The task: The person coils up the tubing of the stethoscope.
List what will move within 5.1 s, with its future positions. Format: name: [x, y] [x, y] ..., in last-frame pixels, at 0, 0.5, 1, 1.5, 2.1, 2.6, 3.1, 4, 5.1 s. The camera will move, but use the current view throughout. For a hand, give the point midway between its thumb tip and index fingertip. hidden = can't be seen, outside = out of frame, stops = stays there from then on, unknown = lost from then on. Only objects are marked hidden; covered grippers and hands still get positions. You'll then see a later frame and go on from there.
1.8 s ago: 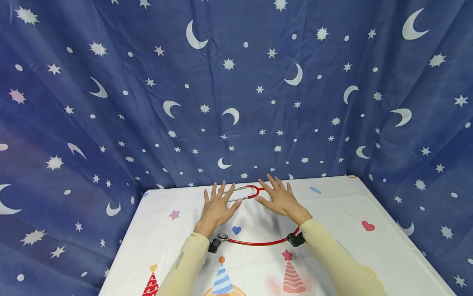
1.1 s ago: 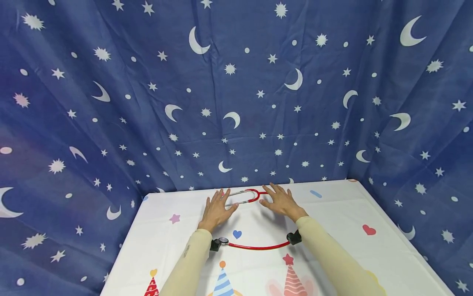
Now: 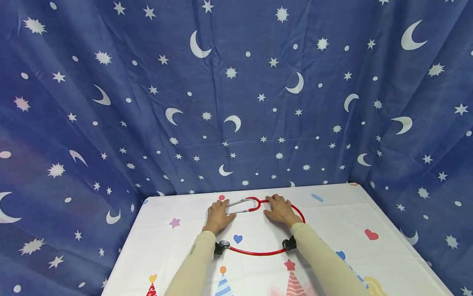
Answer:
red stethoscope: [260, 203] [260, 208] [260, 209] [258, 210] [258, 211] [259, 213] [254, 213] [265, 226] [268, 228]
left hand: [231, 207] [231, 213] [231, 220] [235, 220] [238, 225] [239, 221] [232, 222] [241, 233] [252, 236]
right hand: [264, 205] [268, 207] [268, 208] [266, 209] [266, 210] [268, 213] [280, 212] [275, 206] [254, 214]

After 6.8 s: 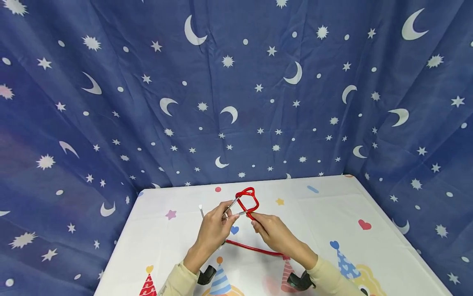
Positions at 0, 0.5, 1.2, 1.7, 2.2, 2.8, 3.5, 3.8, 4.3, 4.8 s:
red stethoscope: [251, 208] [242, 206] [242, 208] [252, 211] [256, 211] [263, 218] [265, 220] [260, 215] [250, 205] [239, 201]
left hand: [236, 209] [228, 205] [228, 206] [238, 211] [242, 213] [249, 220] [249, 223] [245, 218] [237, 211] [227, 207]
right hand: [249, 222] [252, 225] [261, 223] [262, 211] [260, 201] [256, 200] [259, 199] [259, 205] [259, 215] [256, 223]

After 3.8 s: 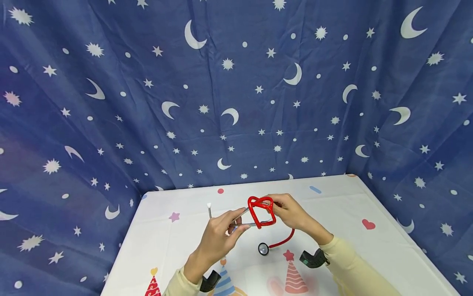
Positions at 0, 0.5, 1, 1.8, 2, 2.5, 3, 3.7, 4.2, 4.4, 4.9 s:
red stethoscope: [262, 215] [251, 206] [241, 202] [242, 204] [244, 206] [241, 205] [245, 207] [256, 218] [259, 222] [260, 224] [263, 227]
left hand: [247, 219] [239, 212] [229, 208] [231, 209] [233, 210] [230, 209] [233, 212] [244, 223] [246, 226] [247, 227] [249, 231]
right hand: [260, 205] [261, 216] [258, 224] [256, 235] [258, 236] [262, 239] [267, 228] [265, 218] [261, 211] stops

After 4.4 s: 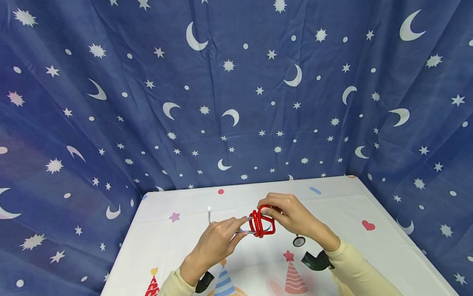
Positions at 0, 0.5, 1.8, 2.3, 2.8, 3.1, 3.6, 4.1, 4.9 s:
red stethoscope: [260, 224] [264, 227] [245, 207] [245, 208] [242, 207] [241, 206] [243, 207] [249, 214] [252, 215]
left hand: [247, 227] [250, 231] [235, 216] [234, 216] [230, 214] [230, 214] [231, 215] [237, 219] [241, 221]
right hand: [259, 211] [259, 210] [253, 225] [253, 227] [255, 231] [255, 234] [256, 234] [258, 234] [259, 219]

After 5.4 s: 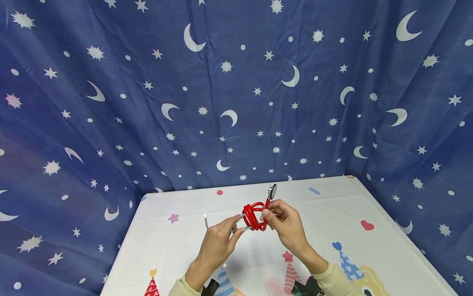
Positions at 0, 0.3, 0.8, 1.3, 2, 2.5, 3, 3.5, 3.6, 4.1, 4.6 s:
red stethoscope: [253, 217] [253, 216] [246, 208] [247, 208] [249, 209] [251, 211] [251, 210] [251, 210] [252, 210] [250, 210] [255, 213]
left hand: [242, 224] [241, 222] [236, 215] [238, 216] [240, 218] [241, 219] [242, 218] [242, 217] [242, 217] [241, 218] [245, 222]
right hand: [263, 212] [263, 211] [263, 222] [262, 225] [265, 226] [265, 225] [261, 220] [262, 217] [262, 218] [261, 218] [265, 223]

